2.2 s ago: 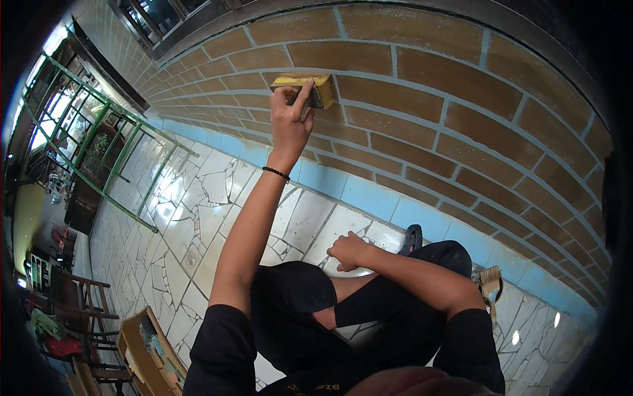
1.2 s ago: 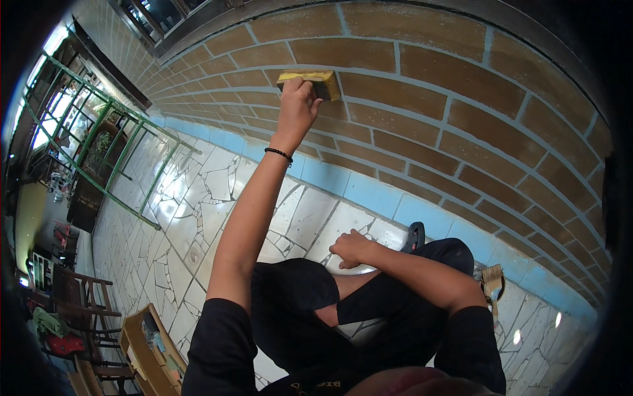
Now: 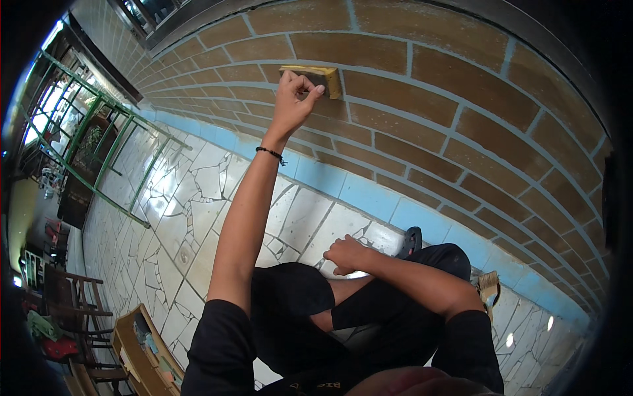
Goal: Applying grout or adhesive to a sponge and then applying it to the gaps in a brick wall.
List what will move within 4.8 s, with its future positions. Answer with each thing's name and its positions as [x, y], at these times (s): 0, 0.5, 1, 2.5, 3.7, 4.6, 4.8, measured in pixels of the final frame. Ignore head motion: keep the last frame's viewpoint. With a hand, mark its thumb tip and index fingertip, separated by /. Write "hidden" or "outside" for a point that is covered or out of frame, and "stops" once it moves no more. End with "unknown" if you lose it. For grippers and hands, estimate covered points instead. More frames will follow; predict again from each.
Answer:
left hand: [323, 91]/[311, 94] [320, 85]/[300, 89] [318, 86]/[295, 91] [324, 82]/[296, 82] [324, 82]/[298, 82] [318, 80]/[295, 84] [329, 81]/[304, 84]
right hand: [337, 274]/[335, 261] [336, 272]/[333, 259] [338, 267]/[334, 252] [352, 276]/[340, 251] [348, 280]/[339, 258] [344, 271]/[334, 244] [338, 256]/[330, 229]

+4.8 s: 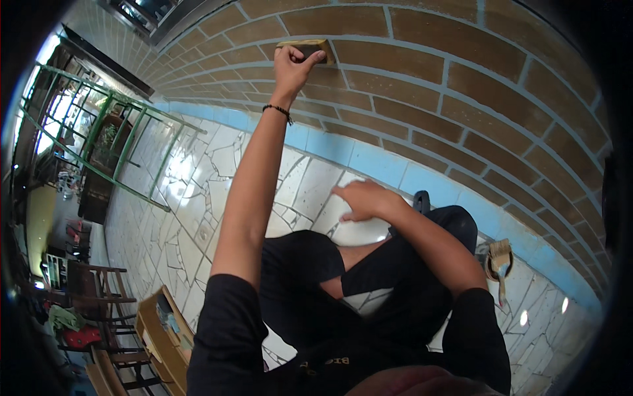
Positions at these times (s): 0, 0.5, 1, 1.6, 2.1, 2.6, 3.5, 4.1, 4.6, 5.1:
yellow sponge block with dark backing: [305, 52] [299, 56] [290, 70] [332, 170] [344, 171] [360, 109] [375, 94] stops
left hand: [322, 56]/[299, 61] [320, 59]/[295, 69] [304, 80]/[286, 94] [315, 176]/[335, 179] [333, 180]/[351, 172] [340, 169]/[340, 167] [366, 178]/[357, 170] [368, 179]/[359, 173] stops
right hand: [345, 222]/[337, 196] [370, 212]/[365, 181] [366, 214]/[362, 185] [337, 197]/[340, 191] [344, 186]/[357, 183] [367, 128]/[356, 115] [377, 111]/[361, 101] unknown

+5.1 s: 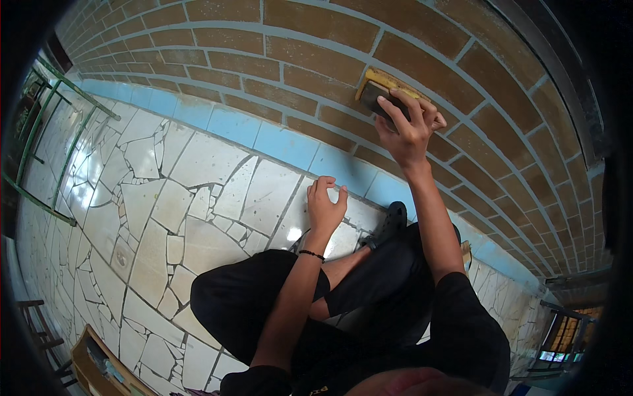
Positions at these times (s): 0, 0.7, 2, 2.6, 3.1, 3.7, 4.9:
yellow sponge block with dark backing: [394, 101] [391, 96] [385, 90] [386, 88] [384, 91] [373, 141] [368, 181]
left hand: [342, 188]/[333, 182] [342, 190]/[333, 183] [336, 191]/[329, 190] [333, 194]/[327, 193] [332, 192]/[326, 192] [330, 199]/[326, 198] [337, 195]/[337, 197]
right hand: [385, 118]/[380, 102] [382, 107]/[377, 93] [380, 103]/[377, 96] [384, 99]/[377, 94] [386, 108]/[379, 93] [385, 163]/[396, 138] [392, 176]/[372, 177]

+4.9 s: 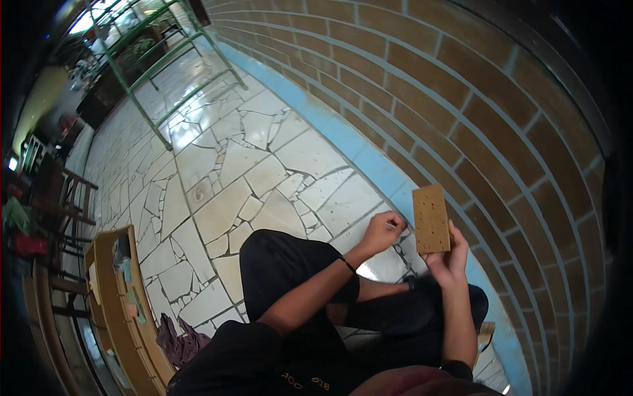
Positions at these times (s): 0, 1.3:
yellow sponge block with dark backing: [430, 220] [429, 191]
left hand: [402, 225]/[402, 226] [367, 218]/[366, 226]
right hand: [451, 222]/[435, 217] [462, 208]/[442, 196]

